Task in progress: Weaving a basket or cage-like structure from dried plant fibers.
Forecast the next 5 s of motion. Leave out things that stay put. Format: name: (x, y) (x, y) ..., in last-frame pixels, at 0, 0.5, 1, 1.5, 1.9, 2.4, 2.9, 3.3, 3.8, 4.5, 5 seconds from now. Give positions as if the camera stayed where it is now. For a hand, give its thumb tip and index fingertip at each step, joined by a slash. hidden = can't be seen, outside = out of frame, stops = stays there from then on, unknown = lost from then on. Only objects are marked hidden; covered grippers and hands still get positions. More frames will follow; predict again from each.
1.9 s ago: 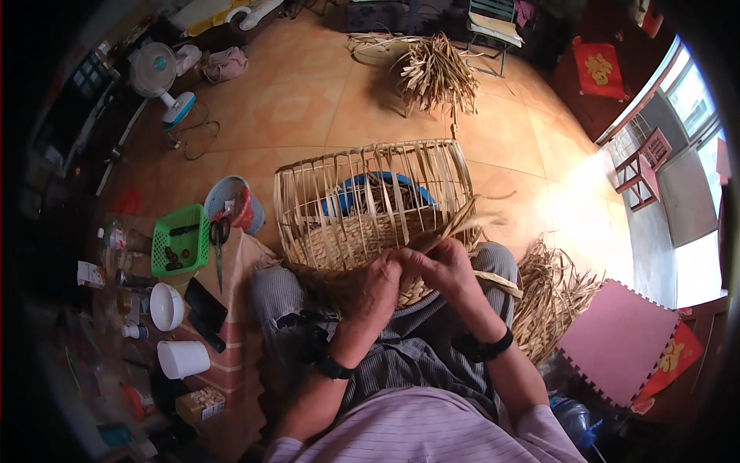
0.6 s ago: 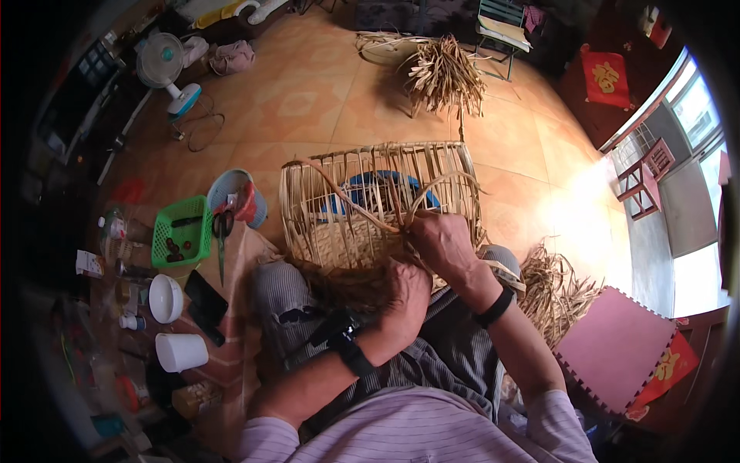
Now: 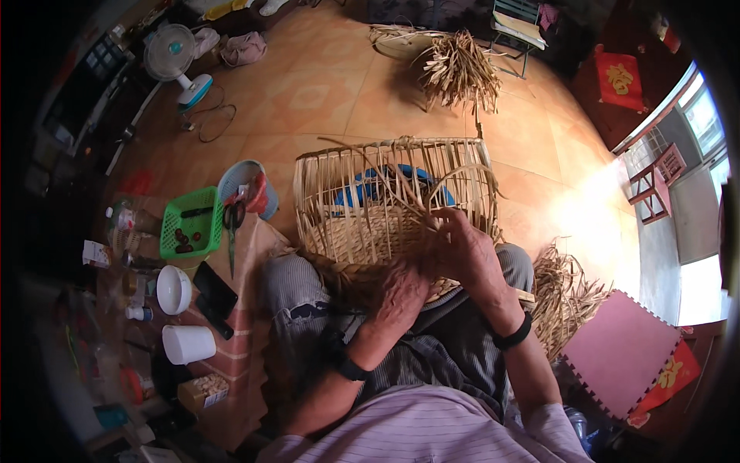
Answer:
bunch of dried weaving strands: (425, 220) (448, 229) (456, 241) (437, 249) (432, 222) (425, 272) (443, 271) (442, 283) (433, 308) (476, 274) (446, 287)
left hand: (429, 287)/(434, 256) (427, 285)/(431, 249) (425, 285)/(429, 263) (409, 288)/(407, 271) (376, 288)/(376, 272) (375, 262)/(394, 249) (390, 261)/(397, 252) (390, 261)/(398, 254) (385, 263)/(396, 254) (397, 270)/(397, 255) (392, 265)/(390, 254)
right hand: (435, 249)/(440, 219) (457, 250)/(467, 244) (464, 245)/(462, 239) (441, 252)/(434, 251) (439, 224)/(428, 229) (466, 263)/(443, 284) (540, 266)/(516, 269) (520, 289)/(521, 272) (461, 363)/(468, 369) (592, 282)/(578, 297) (402, 299)/(414, 281)

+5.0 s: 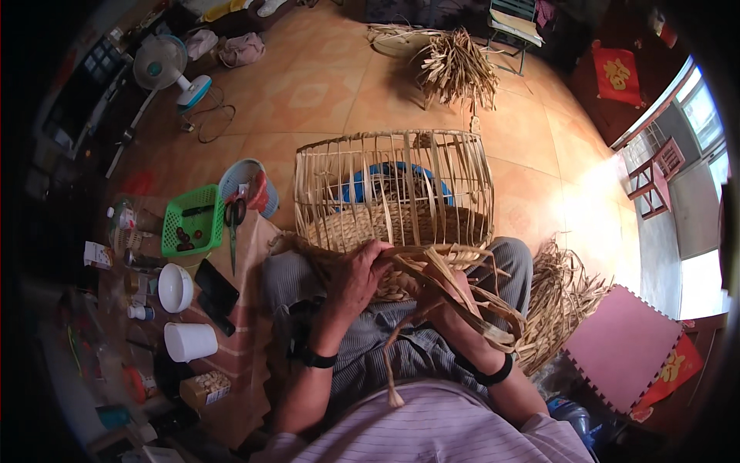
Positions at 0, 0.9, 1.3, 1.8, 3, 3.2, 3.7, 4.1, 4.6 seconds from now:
bunch of dried weaving strands: (445, 280) (416, 236) (424, 212) (412, 238) (397, 238) (428, 256) (445, 254) (450, 268) (455, 265)
left hand: (391, 258)/(390, 248) (390, 261)/(388, 239) (395, 273)/(393, 237) (403, 271)/(399, 259) (398, 252)/(391, 255) (319, 230)/(332, 235) (328, 259)/(332, 252) (328, 257)/(333, 252) (390, 267)/(405, 239)
right hand: (402, 292)/(414, 274) (415, 223)/(409, 227) (393, 221)/(396, 219) (396, 245)/(396, 231) (415, 269)/(425, 257) (468, 245)/(461, 256) (514, 243)/(498, 256) (522, 274)/(516, 289) (527, 283)/(516, 302)

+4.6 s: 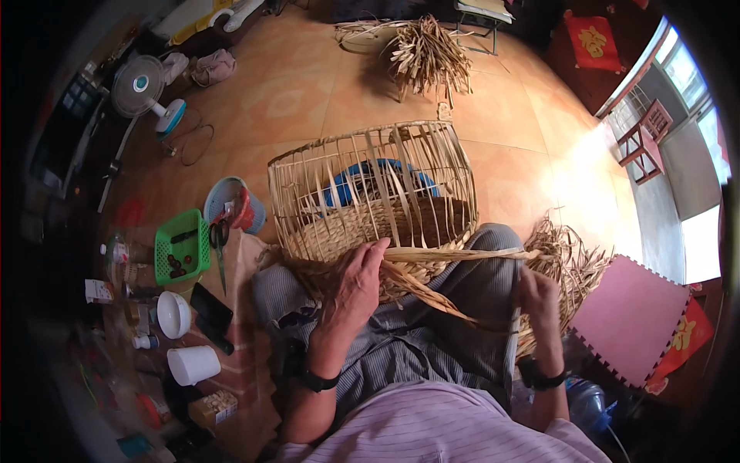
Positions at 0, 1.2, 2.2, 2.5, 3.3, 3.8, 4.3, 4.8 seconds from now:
bunch of dried weaving strands: (439, 260) (437, 245) (405, 209) (397, 219) (418, 254) (417, 222) (412, 230) (391, 247)
left hand: (373, 270)/(384, 240) (395, 262)/(388, 248) (394, 290)/(390, 259) (404, 283)/(388, 255) (398, 258)/(390, 256) (404, 252)/(391, 257) (397, 262)/(382, 267) (362, 267)/(353, 266)
right hand: (519, 269)/(510, 289) (413, 278)/(406, 274) (387, 232)/(387, 228) (389, 239)/(389, 227) (431, 271)/(432, 268) (430, 231)/(428, 232) (431, 241)/(426, 241) (397, 255)/(399, 272)

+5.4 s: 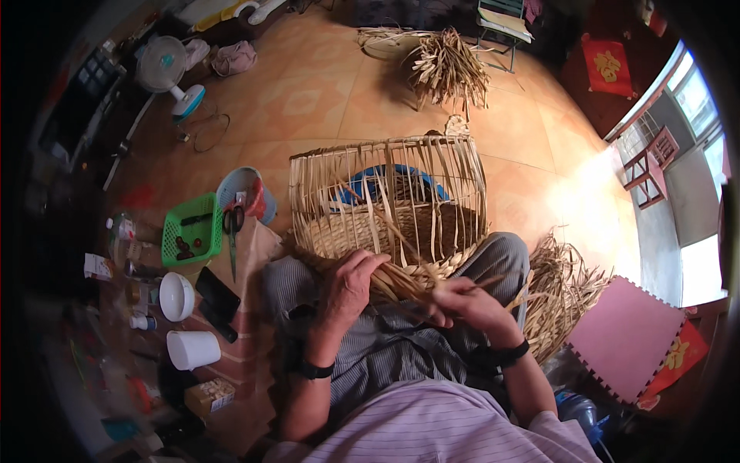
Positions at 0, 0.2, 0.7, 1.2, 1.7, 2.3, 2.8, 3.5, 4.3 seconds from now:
bunch of dried weaving strands: (414, 280) (429, 276) (419, 288) (446, 286) (421, 236) (395, 255) (371, 256) (386, 261) (439, 269)
left hand: (369, 269)/(386, 256) (369, 265)/(386, 253) (368, 270)/(382, 254) (383, 283)/(388, 262) (386, 266)/(379, 247) (386, 287)/(390, 263) (386, 276)/(391, 255) (370, 267)/(379, 251) (377, 266)/(388, 251)
right hand: (443, 290)/(435, 311) (518, 280)/(488, 294) (456, 329)/(463, 314) (533, 317)/(494, 330) (404, 234)/(400, 234) (385, 246)/(388, 240) (394, 244)/(396, 230) (420, 286)/(428, 282) (542, 262)/(525, 277)

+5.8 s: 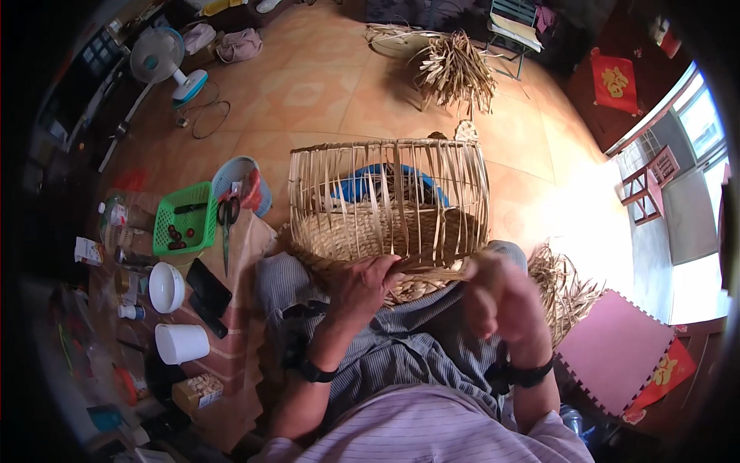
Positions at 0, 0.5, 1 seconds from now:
bunch of dried weaving strands: (439, 273) (437, 257) (427, 226)
right hand: (510, 255)/(478, 274) (417, 280)/(415, 267) (397, 240)/(399, 232)

